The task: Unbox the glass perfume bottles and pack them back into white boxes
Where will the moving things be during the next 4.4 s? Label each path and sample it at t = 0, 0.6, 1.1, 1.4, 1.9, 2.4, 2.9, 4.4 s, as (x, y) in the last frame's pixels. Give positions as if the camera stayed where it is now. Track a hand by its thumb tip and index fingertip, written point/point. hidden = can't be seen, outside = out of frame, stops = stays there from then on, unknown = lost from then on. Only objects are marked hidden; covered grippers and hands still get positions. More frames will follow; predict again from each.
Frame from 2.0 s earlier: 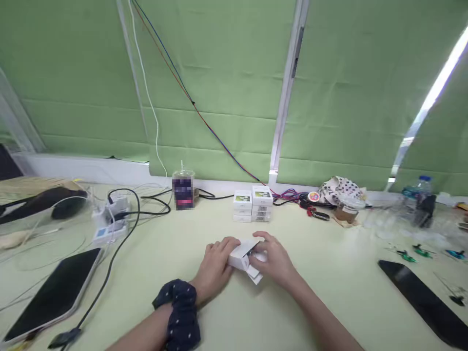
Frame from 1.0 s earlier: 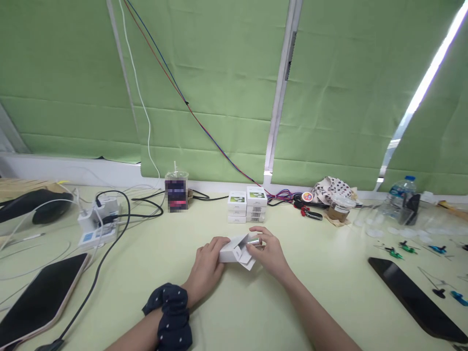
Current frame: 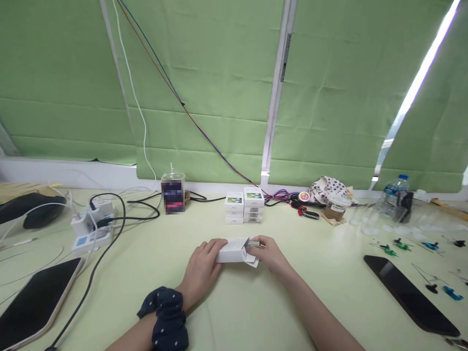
white box with pink flower picture: (234, 251) (227, 251) (225, 251) (224, 252) (242, 241) (241, 240) (213, 239) (208, 236)
silver perfume cap: (254, 244) hidden hidden hidden hidden hidden (262, 226) (282, 220)
left hand: (215, 261)/(227, 244) (220, 240)/(215, 233) (220, 239)/(213, 228) (224, 235)/(219, 220) (245, 225)/(239, 213) (233, 225)/(226, 221) (204, 234)/(203, 233) (197, 232)/(201, 231)
right hand: (246, 250)/(247, 244) (240, 253)/(231, 261) (236, 248)/(226, 246) (236, 245)/(221, 247) (255, 234)/(246, 232) unknown

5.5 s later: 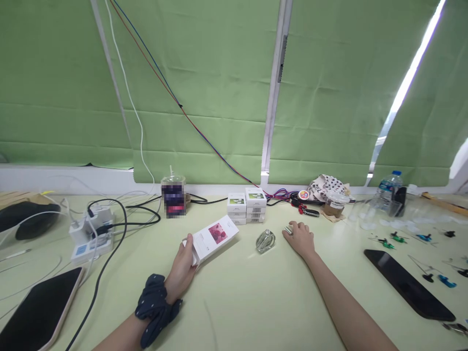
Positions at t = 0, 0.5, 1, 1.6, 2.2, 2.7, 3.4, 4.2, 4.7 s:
white box with pink flower picture: (213, 238) (213, 238) (212, 235) (219, 245) (202, 240) (197, 237) (214, 250) (217, 256) (208, 267)
white cardboard insert: hidden hidden hidden hidden (234, 224) (252, 218) (250, 249) (249, 287) (240, 294)
left hand: (194, 236)/(199, 233) (195, 235)/(200, 232) (194, 236)/(199, 231) (210, 245)/(206, 236) (195, 243)/(194, 231) (188, 237)/(188, 233) (206, 254)/(205, 249) (198, 264)/(203, 255) (208, 262)/(214, 250)
right hand: (286, 230)/(290, 225) (289, 227)/(290, 227) (288, 225)/(291, 222) (239, 231)/(238, 230) (254, 223)/(251, 227) (273, 215)/(273, 217) unknown

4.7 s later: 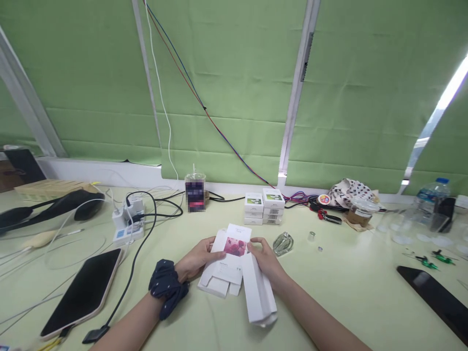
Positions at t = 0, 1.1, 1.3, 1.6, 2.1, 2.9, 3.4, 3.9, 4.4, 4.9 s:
white box with pink flower picture: (228, 259) (211, 262) (206, 249) (215, 244) (199, 240) stops
white cardboard insert: (258, 290) (220, 241) (213, 229) (217, 228) (204, 221) stops
white box with green flower picture: (273, 198) (273, 198) (273, 196) (270, 194) (238, 250) (237, 251) (237, 252) (238, 247) (233, 245) (207, 227)
white cardboard insert: hidden hidden hidden hidden hidden hidden hidden hidden (247, 269) (243, 255)
left hand: (228, 256)/(233, 245) (216, 234)/(215, 230) (206, 224)/(193, 216) (218, 246)/(217, 227) (237, 271)/(235, 228) (237, 262)/(236, 233) (238, 264)/(236, 235) (234, 261)/(229, 222) (230, 251)/(220, 218) (197, 219)/(191, 211)
right hand: (247, 242)/(251, 243) (264, 227)/(266, 216) (270, 201)/(281, 194) (267, 198)/(279, 192) (248, 269)/(249, 241) (252, 251)/(253, 251) (253, 249)/(251, 255) (252, 251)/(248, 247) (254, 245)/(247, 242) (253, 248)/(258, 246)

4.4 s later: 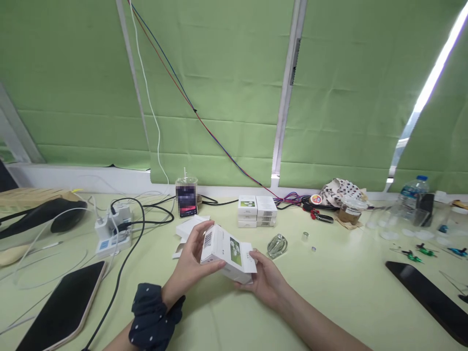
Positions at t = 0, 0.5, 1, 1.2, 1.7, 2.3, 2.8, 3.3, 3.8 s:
white box with pink flower picture: (179, 251) (179, 251) (179, 251) (179, 251) (179, 251) (179, 251) (179, 251) (210, 230) (222, 223)
white cardboard insert: (190, 227) (190, 227) (190, 227) (190, 227) (190, 227) (190, 227) (190, 227) (211, 240) (225, 217)
white box with green flower picture: (227, 252) (199, 234) (216, 230) (232, 239) (236, 250) (229, 258) (192, 212) (202, 224) (220, 202)
white cardboard insert: (241, 276) (237, 262) (235, 267) (236, 275) (236, 275) (236, 275) (236, 265) (235, 266) (233, 268)
left hand: (223, 258)/(212, 224) (188, 227)/(182, 218) (206, 240)/(198, 221) (218, 256)/(212, 225) (215, 246)/(218, 230) (207, 247)/(212, 250) (190, 220)/(181, 207) (206, 233)/(201, 222) (214, 220)/(219, 204)
right hand: (249, 250)/(242, 248) (247, 253)/(252, 251) (246, 257)/(248, 244) (247, 248)/(243, 239) (244, 255)/(242, 253) (243, 257)/(244, 251) (242, 265)/(240, 246) (241, 287)/(236, 258) (241, 295)/(236, 260)

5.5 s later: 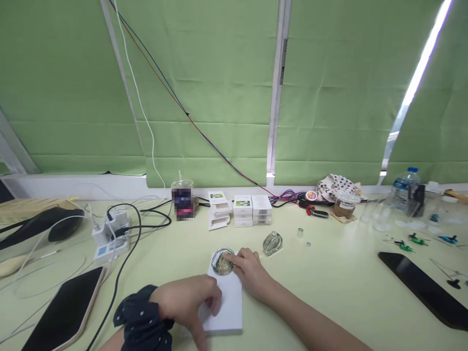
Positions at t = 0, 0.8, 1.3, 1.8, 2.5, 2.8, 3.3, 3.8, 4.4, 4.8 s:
white cardboard insert: (224, 302) (230, 307) (230, 307) (230, 307) (230, 307) (230, 307) (230, 307) (217, 275) (220, 218) (222, 191)
round glass perfume bottle: (222, 261) (241, 267) (242, 267) (237, 254) (222, 250) (239, 252) (285, 256) (276, 252) stops
gold perfume cap: hidden (249, 251) (254, 246) (274, 244) (295, 242) stops
small gold collar ring: hidden hidden (247, 322) outside hidden hidden hidden (303, 254) stops
left hand: outside/(216, 321) (245, 272)/(243, 266) (247, 266)/(246, 259) (240, 254)/(239, 250) (226, 255)/(223, 249) (245, 260)/(238, 250) (283, 262)/(282, 253) (218, 263)/(222, 232) unknown
right hand: (238, 269)/(223, 258) (241, 253)/(245, 255) (251, 243)/(251, 244) outside (291, 241)/(294, 243) (293, 244)/(293, 241) (303, 246)/(302, 236) (267, 260)/(276, 229) stops

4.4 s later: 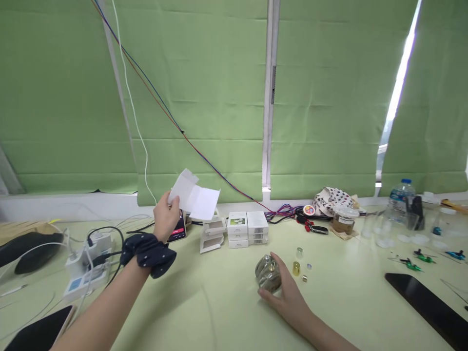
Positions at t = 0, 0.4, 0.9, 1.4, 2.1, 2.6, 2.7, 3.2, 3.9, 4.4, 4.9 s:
white cardboard insert: (213, 242) (216, 211) stops
white box with green flower picture: (238, 221) (239, 221) (224, 244) (200, 305) (199, 306) (201, 309) (202, 309) (201, 312) (197, 309) (198, 310) (198, 313)
right hand: (265, 288)/(272, 255) (265, 288)/(272, 253) (269, 287)/(272, 256) (220, 295)/(226, 270) (218, 301)/(223, 283) (222, 313)/(223, 280) (225, 313)/(223, 281) (219, 293)/(226, 279) (216, 298)/(222, 295) stops

